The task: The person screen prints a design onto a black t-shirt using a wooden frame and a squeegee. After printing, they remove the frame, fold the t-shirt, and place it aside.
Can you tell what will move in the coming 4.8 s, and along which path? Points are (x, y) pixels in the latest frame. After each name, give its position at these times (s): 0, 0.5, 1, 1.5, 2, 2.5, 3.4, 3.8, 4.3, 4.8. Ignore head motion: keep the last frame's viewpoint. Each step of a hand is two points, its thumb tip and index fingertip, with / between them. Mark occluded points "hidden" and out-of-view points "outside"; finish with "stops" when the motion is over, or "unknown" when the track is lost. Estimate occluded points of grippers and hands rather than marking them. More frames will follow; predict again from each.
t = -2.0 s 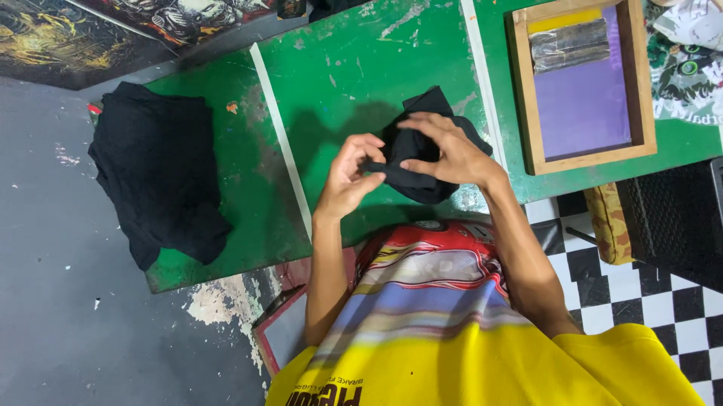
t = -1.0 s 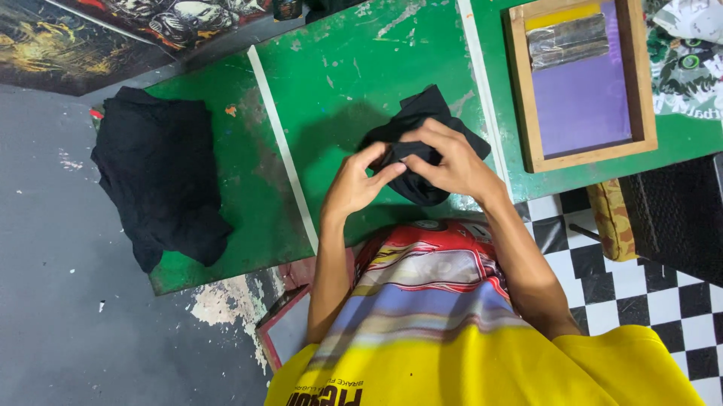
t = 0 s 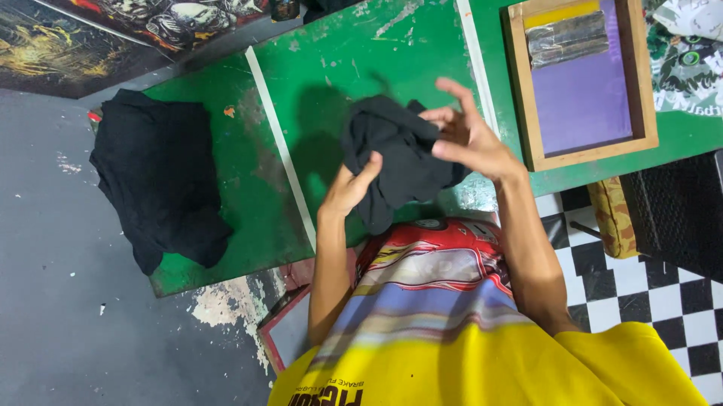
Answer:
black t-shirt: (401, 156) (379, 154) (381, 155) (387, 123) (376, 125) (388, 131) (393, 131) (400, 136) (395, 130) (393, 125)
left hand: (378, 155)/(376, 134) (339, 163)/(337, 147) (319, 159)/(306, 161) (393, 160)/(394, 160) (353, 138)/(374, 145) (336, 152)/(341, 168) (392, 166)/(392, 156) (347, 169)/(338, 149) (374, 147)/(366, 117) (356, 172)/(330, 151)
right hand: (434, 149)/(436, 88) (424, 163)/(419, 133) (428, 138)/(425, 143) (442, 116)/(428, 93) (394, 195)/(399, 134) (469, 110)/(463, 106) (472, 107)/(466, 108) (537, 88)/(527, 91) (387, 217)/(400, 175) (442, 133)/(449, 120)

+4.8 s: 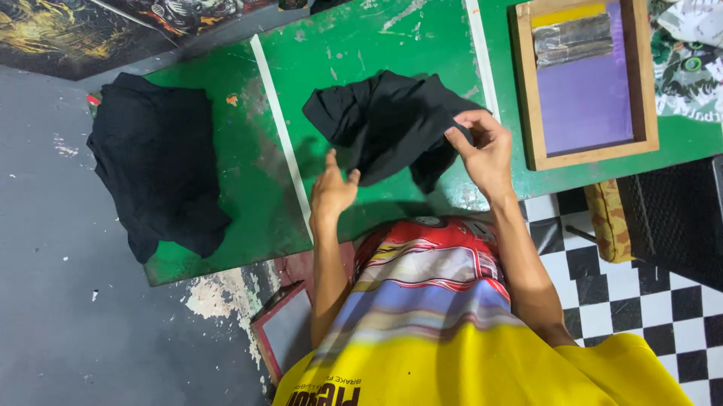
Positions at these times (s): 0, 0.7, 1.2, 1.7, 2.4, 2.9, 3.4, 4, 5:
black t-shirt: (395, 124) (396, 113) (398, 127) (396, 124) (397, 125) (398, 133) (398, 128) (392, 141) (400, 141)
left hand: (357, 170)/(331, 148) (410, 161)/(406, 157) (324, 134)/(325, 127) (395, 175)/(396, 171) (407, 192)/(407, 179) (334, 155)/(338, 152) (409, 194)/(410, 187) (335, 160)/(337, 153) (380, 169)/(376, 138)
right hand: (444, 133)/(452, 120) (421, 157)/(425, 154) (413, 177)/(411, 181) (418, 176)/(422, 186) (419, 176)/(434, 192) (421, 192)/(433, 200) (416, 191)/(426, 200) (428, 186)/(436, 196) (421, 183)/(429, 191)

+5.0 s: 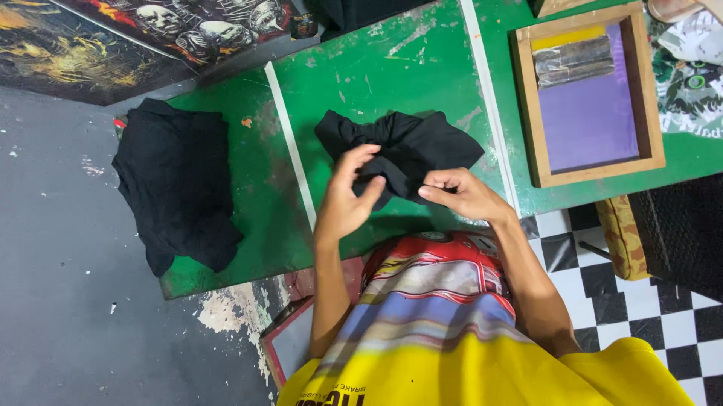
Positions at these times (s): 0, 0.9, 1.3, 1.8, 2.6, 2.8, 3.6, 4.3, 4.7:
black t-shirt: (401, 152) (401, 167) (386, 194) (382, 174) (384, 186) (386, 186) (393, 182) (408, 177) (405, 172)
left hand: (381, 179)/(377, 149) (382, 184)/(385, 189) (320, 180)/(330, 182) (415, 202)/(411, 195) (309, 181)/(320, 186) (316, 176)/(322, 176) (356, 191)/(357, 198) (398, 208)/(400, 176) (403, 202)/(404, 206)
right hand: (421, 193)/(430, 201) (422, 203)/(429, 209) (423, 205)/(427, 212) (415, 198)/(420, 206) (411, 204)/(425, 214) (415, 202)/(428, 212) (418, 200)/(433, 212) stops

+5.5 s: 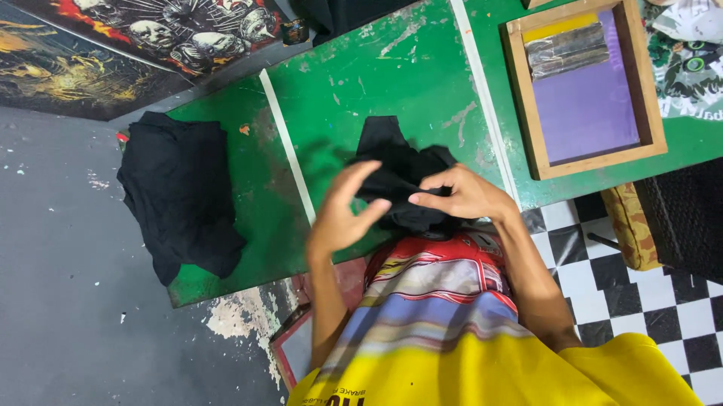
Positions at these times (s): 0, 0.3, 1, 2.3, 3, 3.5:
black t-shirt: (404, 180) (404, 182) (413, 149) (418, 165) (438, 210) (459, 237)
left hand: (382, 202)/(377, 167) (375, 190)/(377, 191) (324, 156)/(314, 139) (407, 223)/(402, 200) (419, 254)/(407, 209) (385, 238)/(370, 246)
right hand: (417, 199)/(428, 208) (428, 194)/(437, 202) (505, 96)/(510, 100) (445, 202)/(450, 210) (457, 215)/(450, 204) (542, 196)/(553, 178)

